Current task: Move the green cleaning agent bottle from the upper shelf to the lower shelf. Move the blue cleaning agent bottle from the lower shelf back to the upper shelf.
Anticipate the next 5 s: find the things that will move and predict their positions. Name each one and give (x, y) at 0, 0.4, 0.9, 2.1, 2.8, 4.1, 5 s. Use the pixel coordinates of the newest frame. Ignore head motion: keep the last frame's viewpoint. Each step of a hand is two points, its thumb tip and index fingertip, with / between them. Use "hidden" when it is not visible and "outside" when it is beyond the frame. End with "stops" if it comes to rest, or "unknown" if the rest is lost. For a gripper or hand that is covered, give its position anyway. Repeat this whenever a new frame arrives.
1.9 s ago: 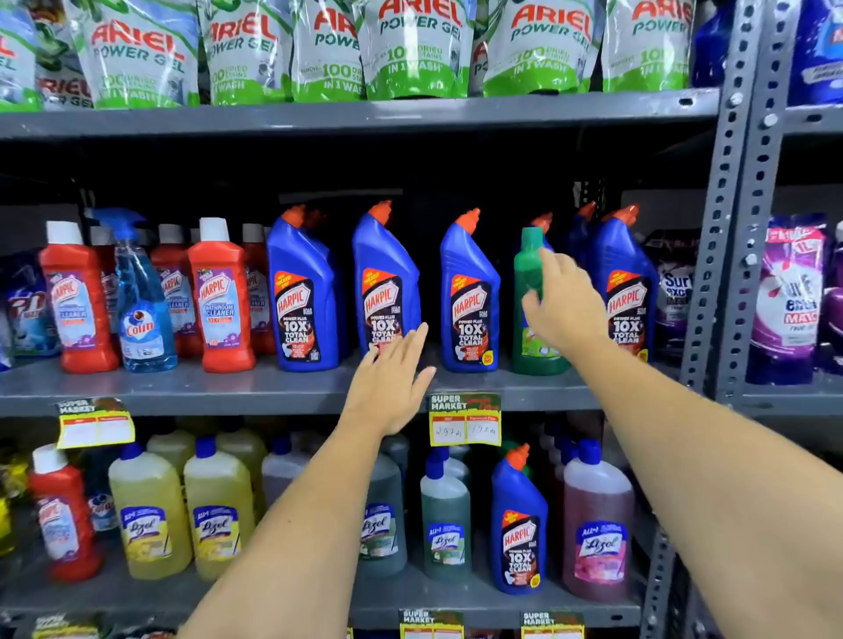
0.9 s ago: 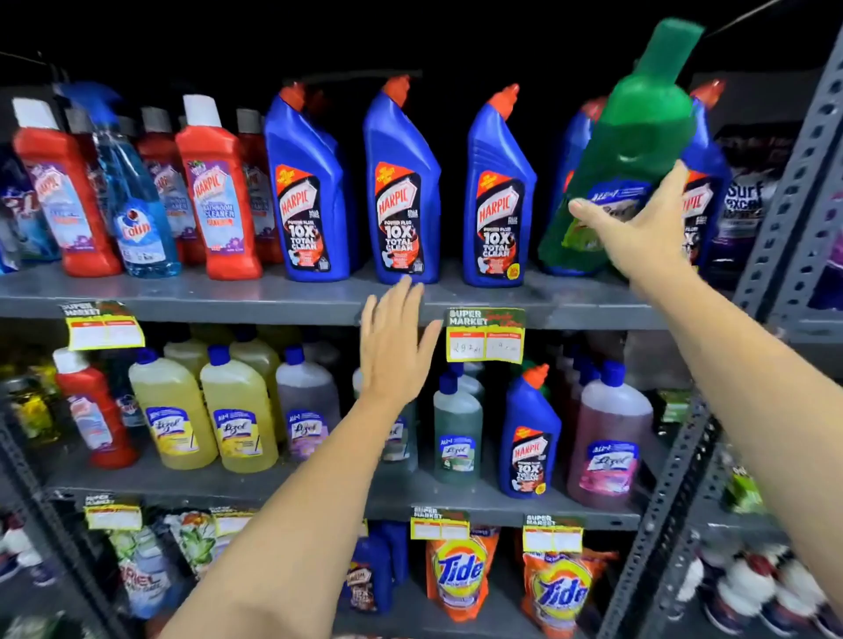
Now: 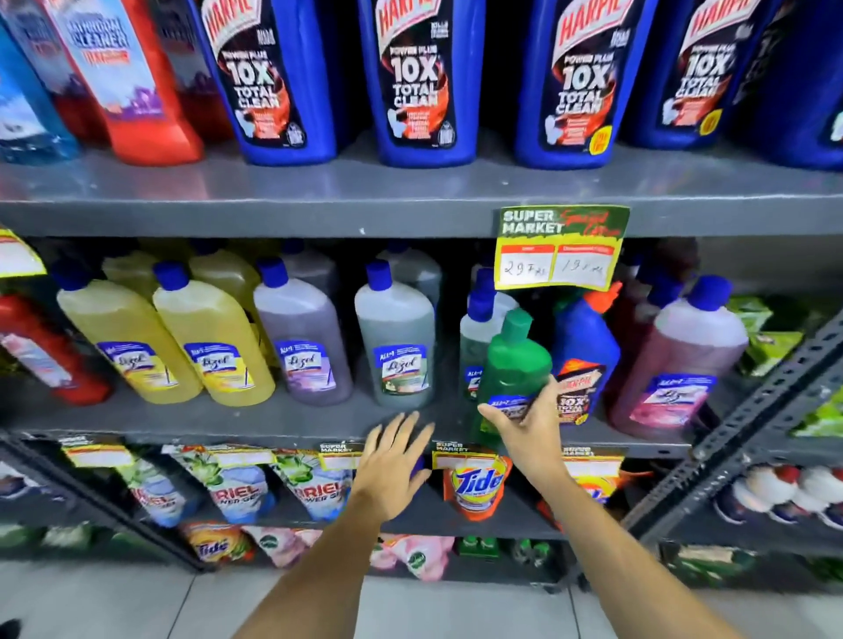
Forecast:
green Lizol bottle with green cap: (511, 379) (500, 380) (497, 392) stops
blue Harpic bottle with orange cap: (582, 356) (582, 356) (580, 357) outside outside outside (712, 107)
left hand: (423, 488)/(424, 435) (427, 487)/(426, 432) (434, 468)/(427, 423) (490, 209)/(471, 182) (489, 206)/(475, 181) (489, 206)/(471, 180) (440, 476)/(428, 440)
right hand: (481, 411)/(526, 374) (470, 409)/(511, 373) (558, 389)/(620, 372) (778, 116)/outside (659, 101)/outside (638, 121)/(799, 52) (483, 420)/(545, 388)

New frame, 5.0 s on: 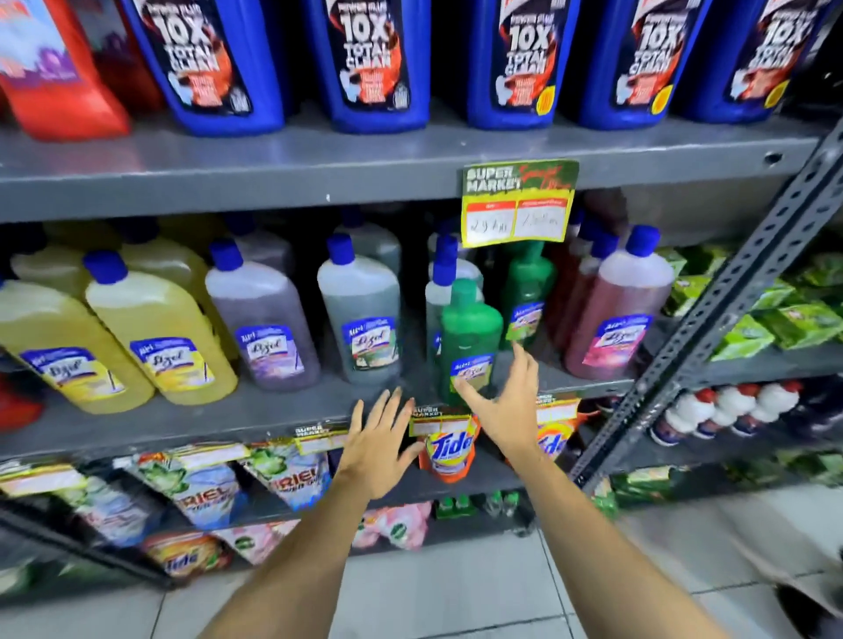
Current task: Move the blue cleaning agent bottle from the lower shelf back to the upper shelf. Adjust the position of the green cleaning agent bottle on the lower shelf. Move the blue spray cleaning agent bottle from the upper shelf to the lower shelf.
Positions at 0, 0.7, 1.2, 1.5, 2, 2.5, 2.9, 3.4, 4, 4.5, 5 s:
green Lizol bottle with green cap: (468, 344) (533, 323) (544, 320) (542, 318) (540, 315) (537, 324) (537, 324) hidden hidden hidden hidden
left hand: (421, 440)/(403, 409) (419, 447)/(404, 403) (419, 446)/(405, 402) (420, 446)/(405, 403) (424, 448)/(404, 407) (401, 419)/(385, 368) (106, 364)/(74, 274) outside outside outside outside
right hand: (456, 380)/(509, 344) (495, 371)/(539, 352) (501, 356)/(566, 333) (500, 361)/(554, 334) (497, 358)/(552, 332) (498, 372)/(572, 335) (207, 313)/(281, 223) outside outside outside outside

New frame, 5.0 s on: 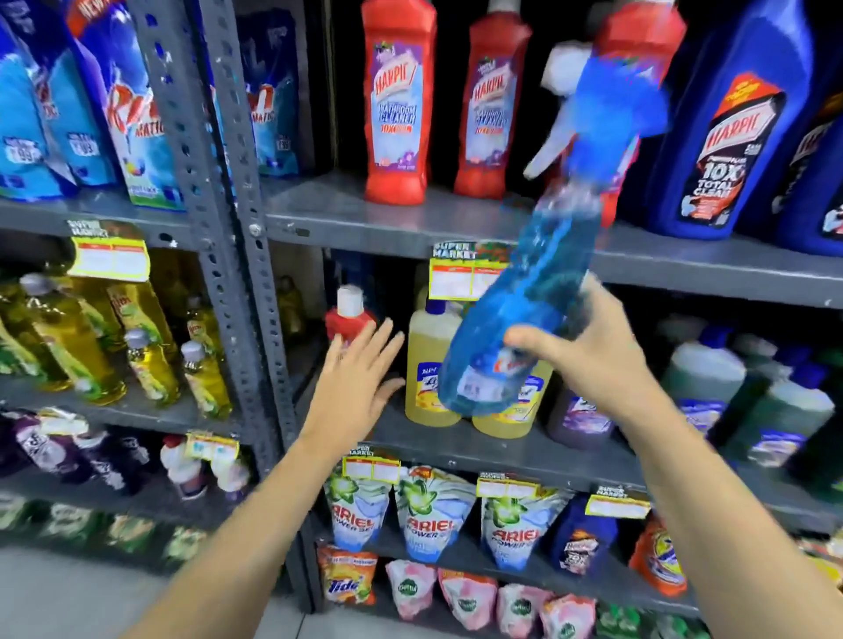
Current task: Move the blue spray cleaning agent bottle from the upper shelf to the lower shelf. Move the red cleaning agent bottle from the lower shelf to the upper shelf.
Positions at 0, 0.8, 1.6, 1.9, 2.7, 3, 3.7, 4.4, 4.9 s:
blue Colin spray bottle: (543, 264) (476, 377) stops
red Harpic bottle with white cap: (348, 336) (348, 336) (348, 336) (352, 351) (517, 38) (509, 96) (507, 101) (500, 103) (498, 121)
left hand: (399, 378)/(397, 337) (406, 463)/(405, 427) (388, 458)/(385, 427) (389, 463)/(386, 427) (375, 231)/(375, 208) (403, 224)/(408, 207) (406, 214)/(406, 211) (403, 221)/(406, 210) (401, 221)/(396, 195)
right hand: (502, 339)/(528, 284) (462, 408)/(488, 385) (352, 370)/(384, 336) (342, 366)/(360, 352) (489, 77)/(504, 53) (498, 107)/(516, 85) (465, 167)/(551, 132) (458, 181)/(516, 147) (560, 122)/(623, 76)

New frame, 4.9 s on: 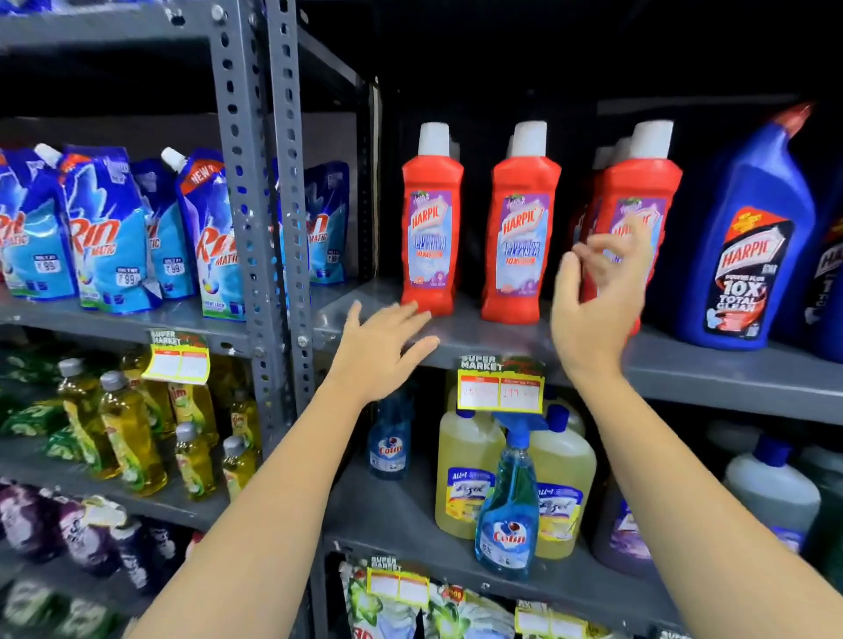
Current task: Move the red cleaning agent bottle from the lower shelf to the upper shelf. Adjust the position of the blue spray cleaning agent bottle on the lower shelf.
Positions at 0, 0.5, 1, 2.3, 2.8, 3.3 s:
blue Colin spray bottle: (508, 501) (508, 501) (510, 492) (388, 445) stops
left hand: (431, 336)/(427, 310) (391, 533)/(385, 506) (384, 571)/(380, 524) (374, 580)/(374, 526) stops
right hand: (571, 258)/(624, 222) (554, 516)/(553, 493) (507, 528)/(523, 492) (388, 478)/(403, 445) (380, 476)/(400, 446) (379, 477)/(399, 447)

